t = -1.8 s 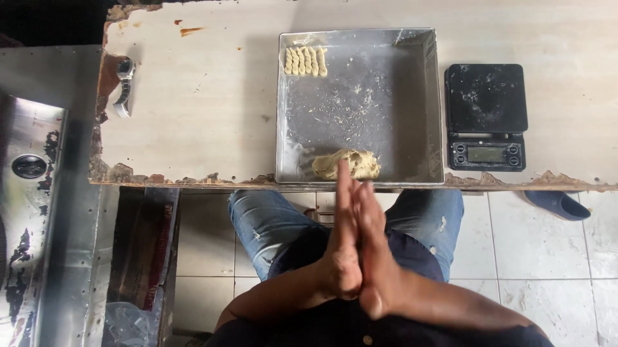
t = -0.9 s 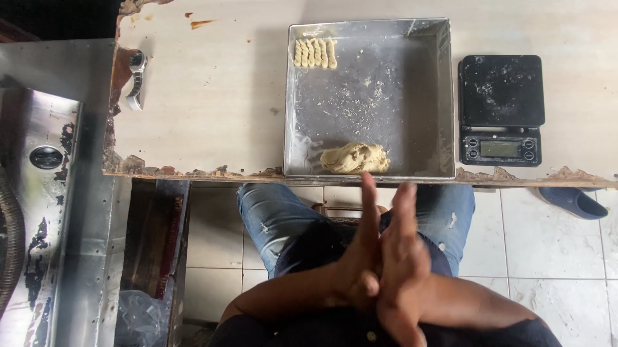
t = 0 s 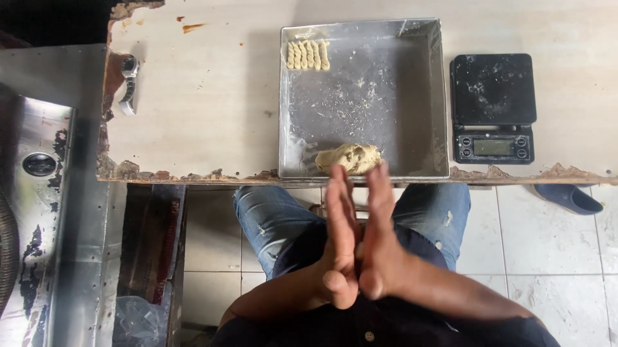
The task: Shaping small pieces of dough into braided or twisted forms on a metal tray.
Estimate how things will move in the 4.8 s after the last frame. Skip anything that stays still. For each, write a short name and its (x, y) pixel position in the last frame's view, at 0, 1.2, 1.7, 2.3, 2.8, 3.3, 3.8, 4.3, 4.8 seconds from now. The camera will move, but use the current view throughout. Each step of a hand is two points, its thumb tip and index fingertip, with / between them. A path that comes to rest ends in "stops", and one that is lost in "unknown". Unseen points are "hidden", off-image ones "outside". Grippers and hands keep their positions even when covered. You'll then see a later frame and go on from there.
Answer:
left hand: (344, 275)/(343, 185) (352, 276)/(339, 180) (370, 282)/(370, 201) (341, 265)/(335, 179) (355, 272)/(349, 190) (351, 266)/(352, 187) (339, 256)/(345, 175) (349, 252)/(346, 187) (353, 258)/(356, 190)
right hand: (382, 304)/(377, 198) outside/(379, 246) (420, 324)/(413, 214) (383, 332)/(368, 227) (402, 330)/(392, 223) (400, 302)/(397, 205) (391, 327)/(386, 230) (389, 335)/(377, 240) (399, 311)/(388, 210)

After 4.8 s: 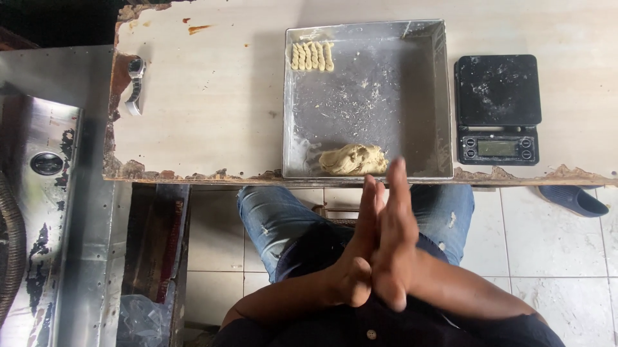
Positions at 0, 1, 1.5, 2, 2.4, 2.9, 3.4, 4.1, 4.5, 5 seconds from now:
small strand of dough: hidden hidden (356, 269) (381, 269) (377, 263) (372, 255) (366, 248) (371, 248) (362, 246) hidden
left hand: (358, 255)/(361, 188) (342, 257)/(353, 177) (331, 262)/(340, 182) (359, 282)/(360, 192) (366, 281)/(362, 191) (363, 272)/(365, 193) (335, 269)/(340, 182) (354, 263)/(363, 186) (325, 261)/(333, 174) (336, 257)/(340, 174)
right hand: (404, 308)/(394, 206) (386, 304)/(381, 216) (377, 342)/(365, 237) (419, 337)/(401, 240) (421, 332)/(404, 232) (411, 291)/(406, 198) (396, 276)/(394, 184) (397, 304)/(391, 204) (393, 301)/(388, 207) (401, 332)/(388, 222)

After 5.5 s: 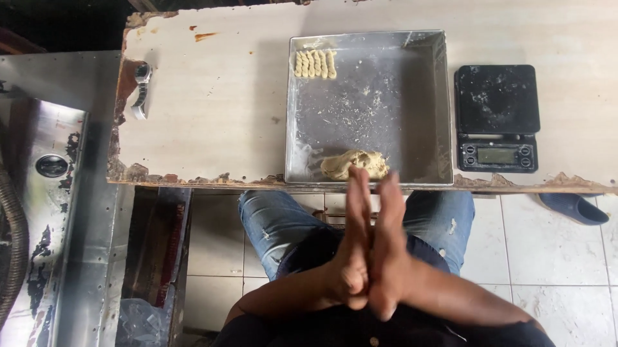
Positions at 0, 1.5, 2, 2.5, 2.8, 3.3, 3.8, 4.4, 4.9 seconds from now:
small strand of dough: hidden hidden hidden hidden hidden hidden (382, 255) (352, 236) (345, 242)
left hand: (345, 273)/(346, 187) (359, 274)/(364, 200) (343, 271)/(348, 192) (356, 307)/(369, 208) (364, 287)/(365, 195) (357, 246)/(355, 183) (347, 298)/(369, 205) (312, 227)/(354, 157) (317, 270)/(341, 195)
right hand: outside/(365, 258) (420, 295)/(430, 195) (380, 342)/(375, 269) (410, 306)/(414, 190) (395, 322)/(389, 238) (377, 346)/(347, 227) (385, 312)/(383, 225) (373, 310)/(363, 201) (366, 240)/(373, 155)

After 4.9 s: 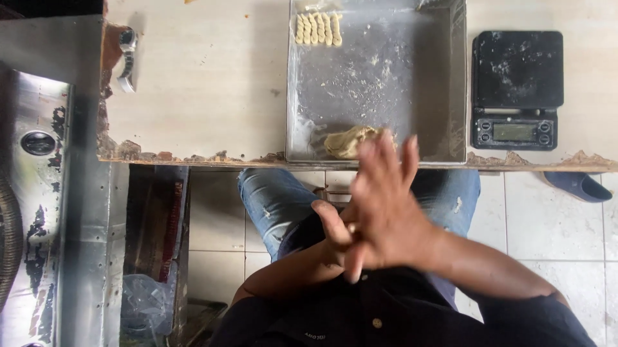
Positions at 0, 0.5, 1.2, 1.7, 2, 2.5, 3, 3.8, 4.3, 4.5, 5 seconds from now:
small strand of dough: (351, 228) (342, 234) (361, 154) (368, 113) (368, 90) (373, 70) (376, 62) (374, 71) (371, 74) stops
left hand: (320, 256)/(347, 177) (310, 240)/(344, 163) (286, 141)/(357, 97) (290, 105)/(360, 54) (344, 83)/(364, 61) (382, 79)/(376, 66) (376, 67)/(375, 59) (376, 58)/(373, 60) (370, 59)/(365, 58) (372, 63)/(370, 55) (367, 58)/(365, 61)
right hand: (374, 226)/(384, 132) (361, 220)/(370, 132) (389, 105)/(368, 51) (368, 126)/(368, 106) (377, 94)/(381, 83) (383, 74)/(377, 65) (378, 91)/(388, 62) (373, 82)/(380, 67) (378, 79)/(380, 68) (380, 77)/(379, 71) (372, 87)/(381, 76)

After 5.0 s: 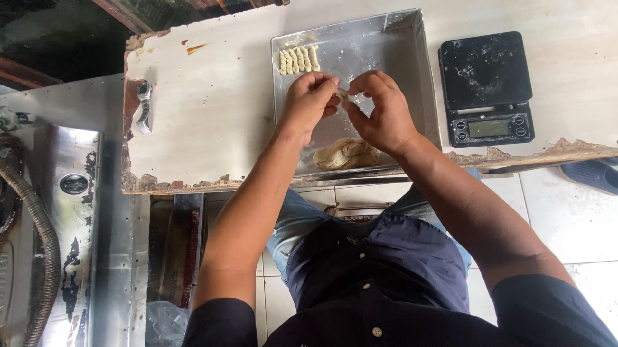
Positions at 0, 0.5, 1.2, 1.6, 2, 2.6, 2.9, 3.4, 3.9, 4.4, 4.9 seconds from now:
left hand: (340, 79)/(340, 82) (342, 79)/(340, 87) (342, 75)/(335, 89) (345, 76)/(335, 90) (350, 94)/(343, 80) (342, 103)/(342, 90) (344, 103)/(347, 93) (348, 107)/(351, 96) (339, 101)/(342, 95) (337, 100)/(337, 95) (342, 98)/(342, 95)

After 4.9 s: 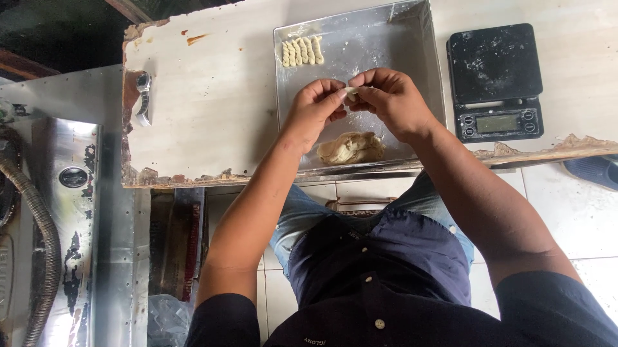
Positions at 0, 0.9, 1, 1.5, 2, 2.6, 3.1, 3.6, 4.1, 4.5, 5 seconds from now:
small strand of dough: (351, 93) (346, 95) (344, 95) (340, 101) (345, 98) (347, 96) (342, 96) (335, 55) (332, 51) (335, 52) (325, 49)
left hand: (347, 90)/(347, 87) (337, 99)/(344, 89) (337, 99)/(343, 89) (336, 95)/(342, 95) (341, 99)/(342, 94) (338, 100)/(341, 90) (332, 102)/(334, 88) (317, 74)/(328, 56) (325, 97)/(333, 93) (324, 138)/(325, 125) (321, 138)/(322, 129)
right hand: (354, 92)/(350, 87) (354, 92)/(354, 87) (353, 92)/(354, 90) (351, 97)/(352, 90) (349, 100)/(351, 88) (353, 95)/(354, 92) (357, 94)/(359, 89) (340, 53)/(341, 50) (349, 29)/(341, 29) (344, 54)/(340, 40) (330, 52)/(332, 48)

